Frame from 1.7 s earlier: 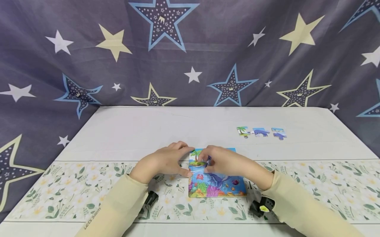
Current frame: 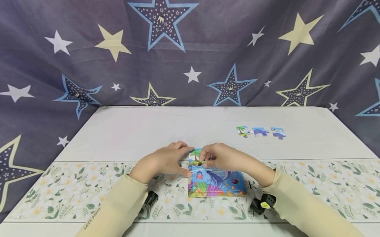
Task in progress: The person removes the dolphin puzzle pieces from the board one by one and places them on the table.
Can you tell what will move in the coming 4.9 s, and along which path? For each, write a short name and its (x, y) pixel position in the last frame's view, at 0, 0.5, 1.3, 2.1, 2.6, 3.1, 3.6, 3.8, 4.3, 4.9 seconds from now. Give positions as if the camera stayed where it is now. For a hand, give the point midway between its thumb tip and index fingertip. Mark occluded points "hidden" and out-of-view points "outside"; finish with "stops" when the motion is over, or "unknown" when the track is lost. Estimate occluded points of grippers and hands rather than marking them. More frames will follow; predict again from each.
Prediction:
blue puzzle piece with water and island edge: (198, 167) (201, 166) (220, 149) (237, 139) (242, 140) (245, 142) stops
right hand: (199, 165) (201, 161) (218, 143) (235, 133) (240, 133) (244, 135) (244, 137) (244, 138) (243, 135) (227, 139)

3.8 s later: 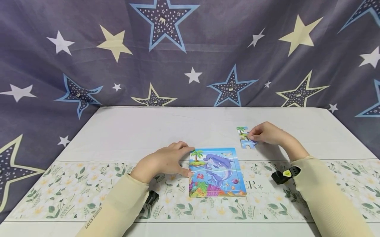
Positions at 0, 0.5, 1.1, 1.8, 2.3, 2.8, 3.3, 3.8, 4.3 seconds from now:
right hand: (245, 138) (244, 135) (228, 139) (214, 153) (209, 162) stops

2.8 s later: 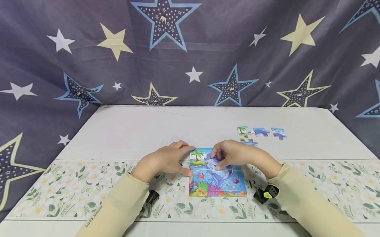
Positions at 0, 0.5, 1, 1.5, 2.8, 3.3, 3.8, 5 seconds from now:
puzzle piece with dolphin belly: (214, 168) (214, 168) (214, 167) (214, 165) (216, 166) (224, 158) (233, 150) (256, 138)
right hand: (210, 163) (211, 163) (211, 163) (211, 162) (212, 157) (219, 150) (228, 142) (251, 128)

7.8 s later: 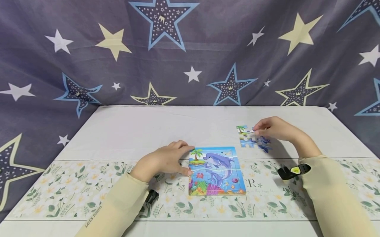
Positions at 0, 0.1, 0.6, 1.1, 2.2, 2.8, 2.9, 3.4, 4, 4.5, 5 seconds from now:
blue puzzle piece with dolphin back: (230, 165) (230, 165) (230, 165) (230, 165) (230, 165) (230, 165) (230, 165) (229, 166) (228, 168) (231, 163) (240, 153)
right hand: (249, 131) (245, 132) (229, 143) (219, 158) (220, 167) (220, 166) (220, 166) (219, 166) (220, 164) (223, 159) (233, 148)

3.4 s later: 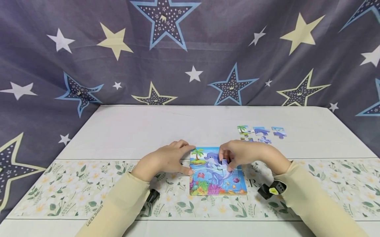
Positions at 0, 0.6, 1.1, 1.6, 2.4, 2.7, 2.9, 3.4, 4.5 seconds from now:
blue puzzle piece with dolphin back: (230, 166) (229, 168) (233, 163) (242, 152) (262, 140) (267, 140) (274, 140) (282, 142) (284, 144)
right hand: (220, 165) (221, 164) (224, 159) (234, 147) (253, 136) (257, 135) (262, 135) (271, 137) (274, 140)

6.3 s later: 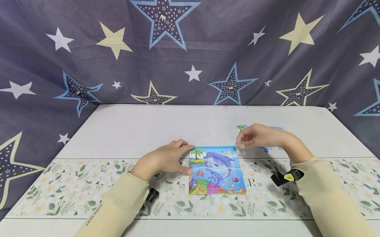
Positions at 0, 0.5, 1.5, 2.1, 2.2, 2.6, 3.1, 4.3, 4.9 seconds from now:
right hand: (235, 146) (220, 155) (201, 170) (198, 174) stops

